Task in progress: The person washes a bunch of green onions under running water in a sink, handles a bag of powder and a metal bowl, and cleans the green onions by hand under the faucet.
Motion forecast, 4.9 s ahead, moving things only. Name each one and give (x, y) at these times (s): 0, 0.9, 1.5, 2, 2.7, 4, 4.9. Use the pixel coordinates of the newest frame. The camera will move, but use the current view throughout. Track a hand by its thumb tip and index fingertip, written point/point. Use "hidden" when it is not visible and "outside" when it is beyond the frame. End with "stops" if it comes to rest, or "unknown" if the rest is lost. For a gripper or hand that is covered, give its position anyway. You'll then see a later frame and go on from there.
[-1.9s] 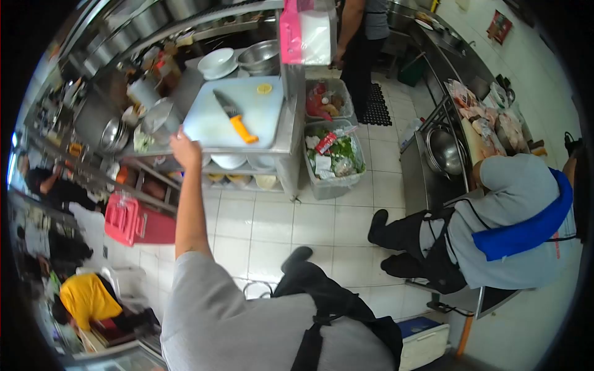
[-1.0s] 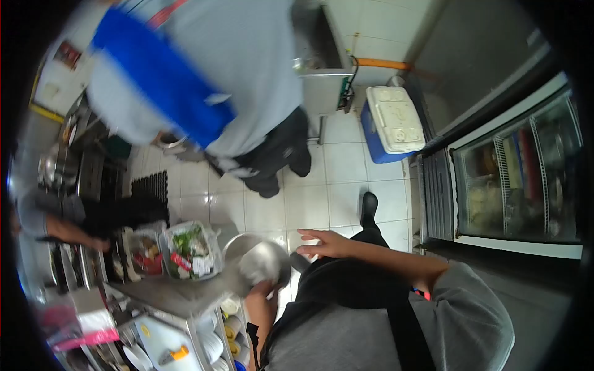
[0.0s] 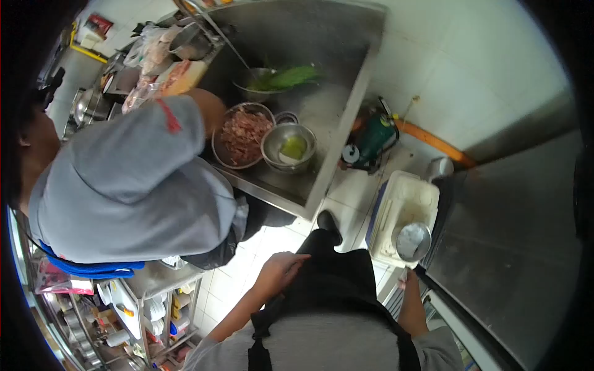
bunch of green onions: (283, 79) (283, 79) (283, 79) (283, 79) (283, 79) (275, 74) (278, 92)
left hand: (298, 265)/(305, 255) (344, 151)/(328, 129) (334, 165)/(332, 134) (335, 163)/(332, 133) (342, 160)/(334, 133) (265, 68)/(267, 75) (271, 90)/(274, 92)
right hand: (405, 263)/(406, 267) (400, 81)/(399, 77) (402, 133)/(401, 130) (415, 137)/(416, 132) (431, 177)/(429, 177) (241, 55)/(238, 57) (267, 82)/(265, 82)

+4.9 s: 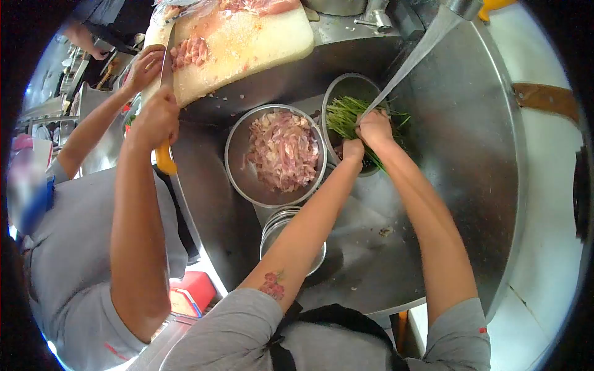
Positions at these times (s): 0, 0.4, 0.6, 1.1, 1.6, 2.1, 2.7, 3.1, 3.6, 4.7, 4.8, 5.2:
bunch of green onions: (364, 128) (360, 125) (361, 124) (362, 128) (372, 140) (370, 139) (362, 132) (367, 124) (397, 115) (393, 122) (394, 122) (414, 131)
left hand: (357, 136)/(358, 136) (343, 116)/(352, 115) (360, 127)/(361, 122) (348, 125)/(351, 121) (353, 115)/(353, 117) (354, 114)/(354, 113) (353, 118)/(352, 116) (359, 100)/(354, 91) (348, 94)/(333, 88) (382, 81)/(386, 81) (383, 80)/(386, 81) (421, 83)/(423, 89)
right hand: (363, 132)/(362, 125) (356, 121)/(355, 115) (346, 127)/(344, 123) (352, 124)/(352, 118) (352, 119)/(343, 115) (354, 112)/(347, 108) (364, 151)/(364, 110) (352, 128)/(364, 105) (380, 107)/(383, 100) (397, 114)/(380, 96) (399, 116)/(380, 95) (415, 110)/(405, 92)

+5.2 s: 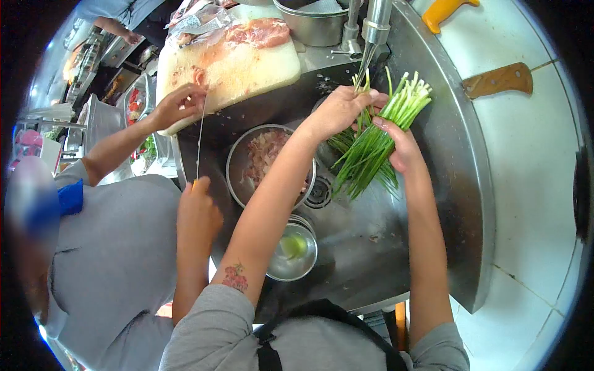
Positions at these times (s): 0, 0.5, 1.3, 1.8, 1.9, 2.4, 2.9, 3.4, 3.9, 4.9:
bunch of green onions: (382, 135) (378, 135) (357, 137) (358, 149) (359, 147) (353, 143) (366, 132) (367, 134) (352, 166) (357, 129)
left hand: (377, 94)/(384, 100) (353, 86)/(362, 91) (371, 79)/(375, 81) (341, 51)/(359, 62) (354, 59)/(359, 60) (382, 45)/(390, 58) (362, 96)/(363, 78) (364, 98)/(364, 89) (449, 140)/(435, 128) (361, 90)/(356, 83)
right hand: (377, 117)/(370, 105) (369, 126)/(361, 118) (339, 134)/(332, 128) (342, 145)/(336, 145) (344, 140)/(339, 142) (341, 146)/(331, 135) (352, 135)/(342, 124) (350, 133)/(339, 123) (344, 148)/(334, 138) (343, 118)/(336, 110)

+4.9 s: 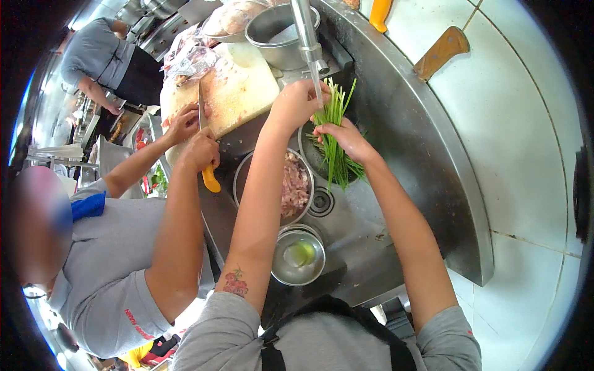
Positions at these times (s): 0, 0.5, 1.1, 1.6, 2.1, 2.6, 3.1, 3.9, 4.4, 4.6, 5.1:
bunch of green onions: (332, 133) (332, 142) (331, 144) (323, 144) (321, 114) (316, 115) (317, 131) (313, 156) (311, 154) (312, 146) (321, 144)
left hand: (326, 99)/(323, 94) (336, 79)/(333, 77) (332, 106)/(327, 99) (337, 72)/(329, 75) (321, 121)/(319, 109) (322, 119)/(322, 111) (320, 124)/(322, 120) (327, 150)/(327, 154) (328, 152)/(324, 150) (329, 149)/(328, 145) (338, 147)/(338, 146)
right hand: (319, 127)/(313, 121) (320, 136)/(313, 130) (317, 134)/(313, 133) (309, 139)/(305, 137) (304, 114)/(296, 108) (305, 107)/(308, 100) (317, 102)/(310, 105) (313, 112)/(308, 118) (313, 105)/(305, 110) (308, 108)/(302, 110) (306, 77)/(307, 65)

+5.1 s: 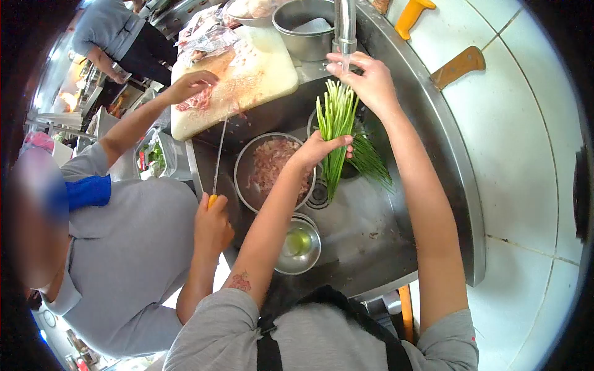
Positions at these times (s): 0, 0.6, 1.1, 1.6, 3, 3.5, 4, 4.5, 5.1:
bunch of green onions: (335, 134) (338, 113) (348, 134) (360, 151) (375, 116) (345, 118) (346, 129) (349, 130) (349, 162)
left hand: (351, 139)/(350, 139) (344, 136)/(331, 109) (327, 106)/(329, 106) (323, 84)/(331, 85) (280, 71)/(292, 69) (351, 100)/(314, 82) (352, 95)/(342, 100) (344, 105)/(341, 92) (343, 128)/(342, 127)
right hand: (334, 68)/(334, 57) (323, 112)/(324, 109) (346, 121)/(338, 119) (349, 146)/(348, 138) (366, 105)/(361, 98) (335, 108)/(330, 111) (332, 132)/(327, 128) (339, 122)/(327, 121) (340, 141)/(324, 149)

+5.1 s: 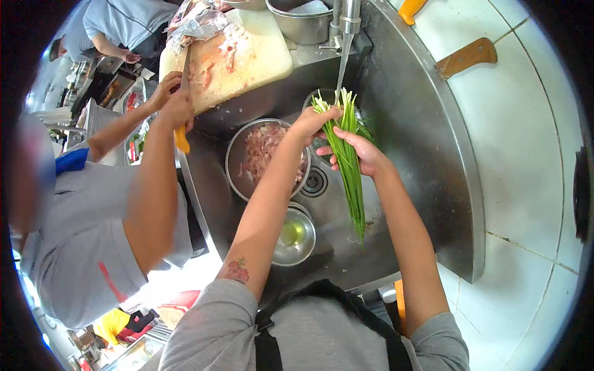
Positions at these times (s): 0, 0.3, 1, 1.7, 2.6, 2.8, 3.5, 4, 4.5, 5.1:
bunch of green onions: (346, 150) (346, 150) (342, 147) (336, 117) (342, 93) (339, 89) (348, 92) (323, 105) (325, 102) (326, 92)
left hand: (340, 114)/(339, 113) (335, 106)/(335, 111) (368, 71)/(366, 71) (343, 99)/(341, 105) (362, 79)/(366, 71) (362, 76)/(362, 65) (370, 94)/(364, 87) (337, 103)/(339, 94) (336, 97)/(336, 88) (340, 94)/(342, 78)
right hand: (337, 128)/(320, 136) (336, 126)/(322, 133) (332, 146)/(328, 141) (323, 117)/(317, 113) (354, 94)/(341, 91) (334, 99)/(327, 94) (348, 150)/(352, 144) (351, 102)/(344, 106) (330, 79)/(327, 78) (330, 74)/(330, 62)

